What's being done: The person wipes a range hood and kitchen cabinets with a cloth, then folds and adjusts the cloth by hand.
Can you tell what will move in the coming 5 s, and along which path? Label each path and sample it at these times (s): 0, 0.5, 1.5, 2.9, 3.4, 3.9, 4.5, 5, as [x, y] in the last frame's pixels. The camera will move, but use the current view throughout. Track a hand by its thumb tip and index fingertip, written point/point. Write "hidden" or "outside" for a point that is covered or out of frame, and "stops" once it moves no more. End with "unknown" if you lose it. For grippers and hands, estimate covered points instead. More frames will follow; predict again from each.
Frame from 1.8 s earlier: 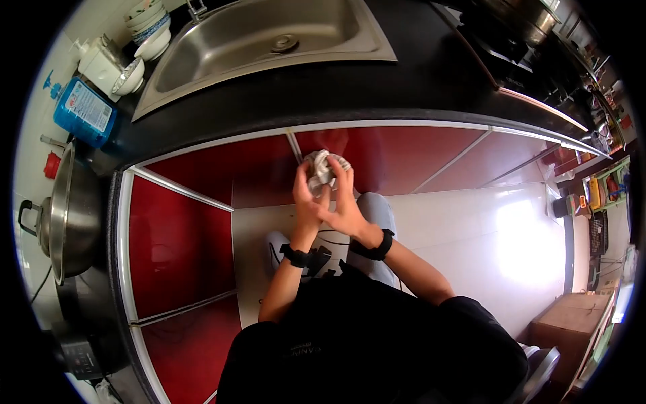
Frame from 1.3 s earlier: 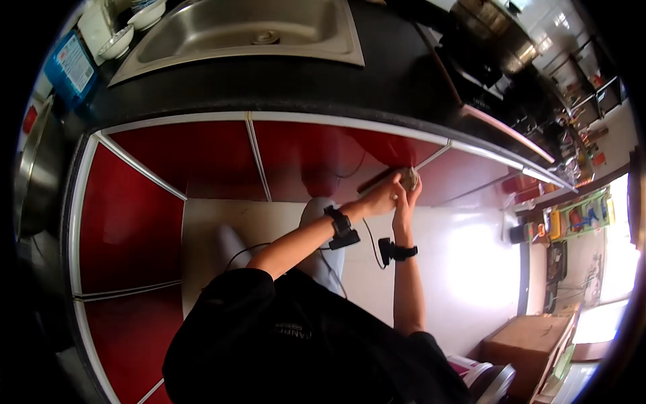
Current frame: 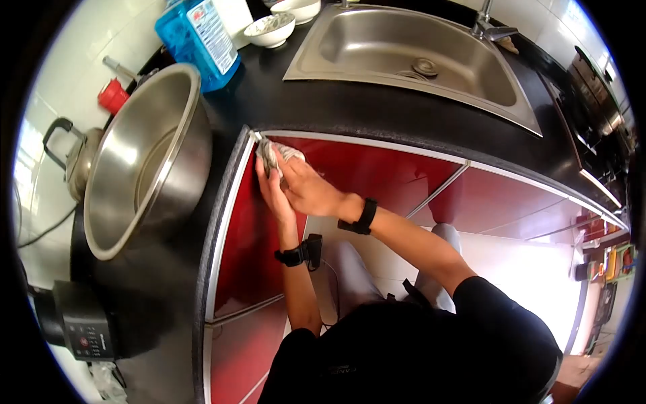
striped beige cloth: [275, 156] [353, 172] [462, 168] [432, 204] [446, 215] [439, 206] [416, 196] [420, 198]
left hand: [273, 169]/[263, 150] [375, 177]/[350, 156] [457, 191]/[449, 166] [427, 207]/[413, 195] [440, 222]/[426, 202] [433, 212]/[420, 190] [418, 215]/[401, 187] [422, 227]/[415, 200]
right hand: [286, 188]/[280, 147] [366, 214]/[363, 179] [440, 196]/[461, 172] [437, 216]/[451, 193] [458, 224]/[466, 203] [448, 216]/[454, 199] [417, 218]/[429, 193] [413, 228]/[432, 198]

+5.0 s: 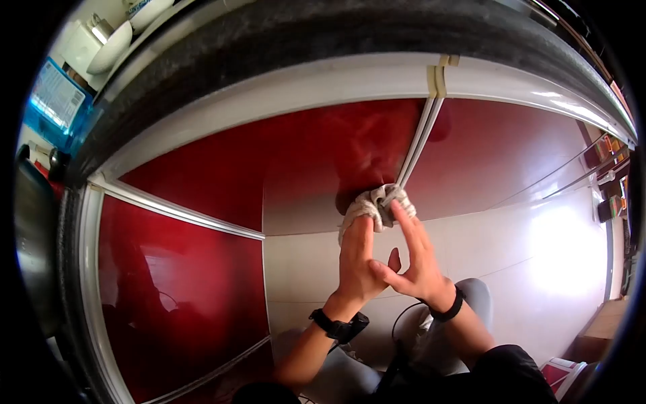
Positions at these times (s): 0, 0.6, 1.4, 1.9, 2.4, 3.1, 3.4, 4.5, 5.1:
striped beige cloth: [378, 205] [384, 207] [396, 233] [401, 228] [395, 221] [392, 241] [378, 252] [412, 250] [404, 252]
left hand: [396, 250]/[368, 211] [396, 250]/[380, 219] [388, 243]/[379, 222] [384, 236]/[384, 229] [368, 227]/[373, 214] [370, 227]/[370, 219] [362, 229]/[365, 218] [404, 239]/[394, 227] [386, 235]/[384, 230]
right hand: [376, 262]/[396, 202] [380, 261]/[411, 196] [416, 225]/[408, 207] [424, 227]/[414, 206] [404, 229]/[403, 209] [405, 218]/[407, 215] [388, 238]/[388, 229] [410, 237]/[408, 230] [410, 234]/[412, 227]

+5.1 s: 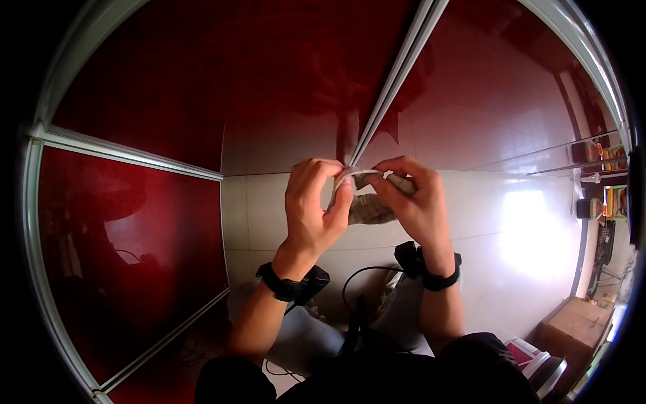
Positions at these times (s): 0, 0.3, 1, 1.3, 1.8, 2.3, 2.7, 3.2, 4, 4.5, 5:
striped beige cloth: [367, 201] [377, 200] [398, 171] [395, 178] [356, 175] [350, 172] [372, 172] [397, 197] [404, 193] [399, 196] [349, 188]
left hand: [346, 178]/[344, 172] [364, 187]/[363, 173] [310, 180]/[310, 170] [303, 183]/[293, 183] [316, 169]/[307, 168] [305, 176]/[299, 165] [281, 174]/[295, 163] [321, 209]/[334, 195] [319, 221]/[326, 209] [311, 214]/[331, 209] [336, 212]/[347, 180]
right hand: [376, 180]/[379, 172] [379, 177]/[382, 169] [484, 161]/[485, 145] [504, 170]/[504, 151] [404, 165]/[415, 155] [398, 175]/[400, 161] [480, 164]/[483, 151] [509, 176]/[512, 167] [504, 176]/[508, 168] [495, 175]/[501, 167] [374, 197]/[374, 180]

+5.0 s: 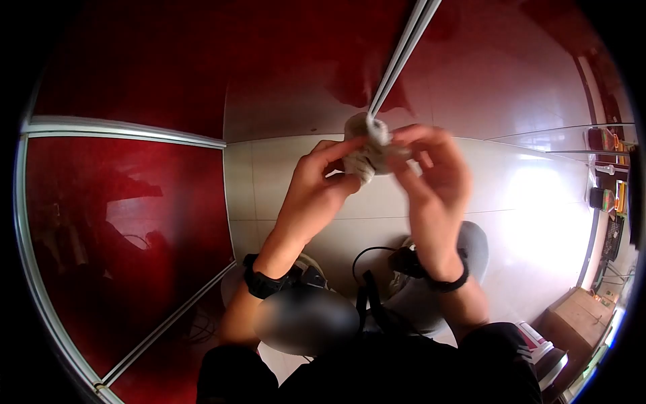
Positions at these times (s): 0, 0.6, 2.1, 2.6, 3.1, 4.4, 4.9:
striped beige cloth: [367, 147] [351, 138] [339, 167] [350, 153] [377, 128] [343, 87] [522, 111]
left hand: [352, 177]/[365, 139] [347, 159]/[353, 119] [288, 165]/[305, 141] [286, 154]/[297, 132] [313, 124]/[321, 97] [326, 146]/[255, 79] [510, 159]/[508, 108]
right hand: [400, 159]/[401, 137] [367, 169]/[365, 120] [386, 175]/[392, 172] [402, 165]/[403, 156] [445, 123]/[447, 112] [370, 140]/[402, 70] [530, 152]/[565, 119]

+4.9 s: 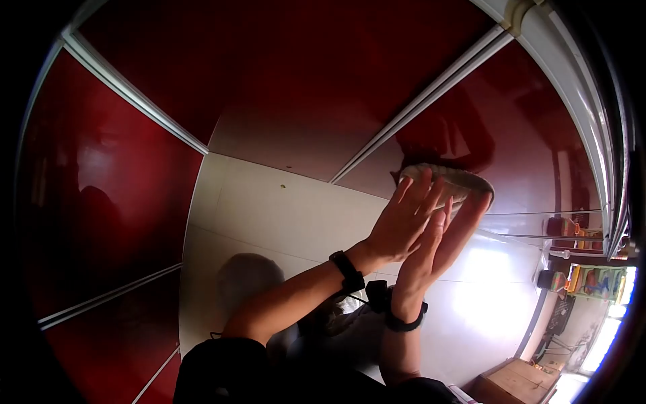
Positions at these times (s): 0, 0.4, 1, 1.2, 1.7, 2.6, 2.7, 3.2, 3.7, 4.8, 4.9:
striped beige cloth: [451, 185] [441, 173] [454, 175] [405, 173] [436, 153] [434, 152] [421, 154] [396, 196] [418, 212] [400, 211] [403, 206]
left hand: [438, 224]/[442, 182] [419, 207]/[428, 168] [404, 213]/[414, 171] [391, 212]/[386, 163] [435, 176]/[431, 128] [398, 173]/[425, 141] [382, 171]/[406, 138] [350, 199]/[363, 186] [371, 226]/[369, 213] [394, 209]/[388, 176] [396, 212]/[391, 175]
right hand: [440, 212]/[488, 194] [403, 200]/[472, 167] [379, 208]/[445, 152] [320, 219]/[375, 146] [423, 221]/[483, 164] [411, 209]/[458, 150] [418, 207]/[460, 156] [428, 221]/[432, 210] [457, 213]/[458, 207] [396, 227]/[403, 217] [400, 226]/[406, 217]

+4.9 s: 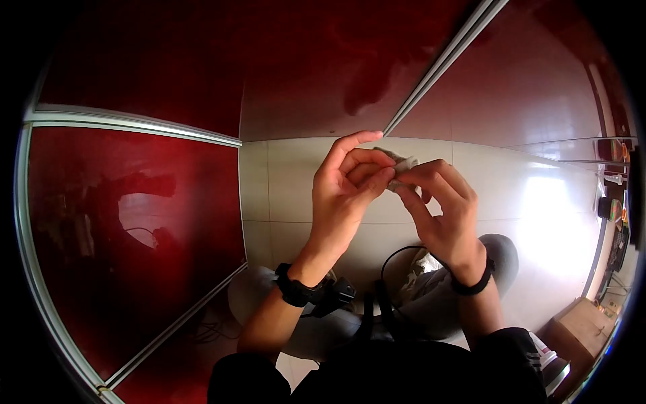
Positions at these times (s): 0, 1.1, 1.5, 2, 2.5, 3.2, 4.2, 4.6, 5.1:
striped beige cloth: [400, 167] [405, 176] [405, 179] [411, 169] [447, 171] [449, 176] [425, 168] [398, 181] [414, 182]
left hand: [391, 175]/[379, 133] [395, 185]/[396, 150] [392, 188]/[388, 150] [397, 188]/[397, 152] [371, 178]/[375, 165] [355, 176]/[361, 159] [355, 149]/[340, 131] [395, 170]/[382, 136] [396, 173]/[399, 127]
right hand: [401, 189]/[404, 179] [410, 187]/[415, 169] [411, 183]/[412, 162] [436, 177]/[446, 156] [502, 174]/[518, 153] [523, 171]/[534, 153] [520, 156]/[529, 135] [411, 186]/[408, 161] [412, 186]/[416, 167]

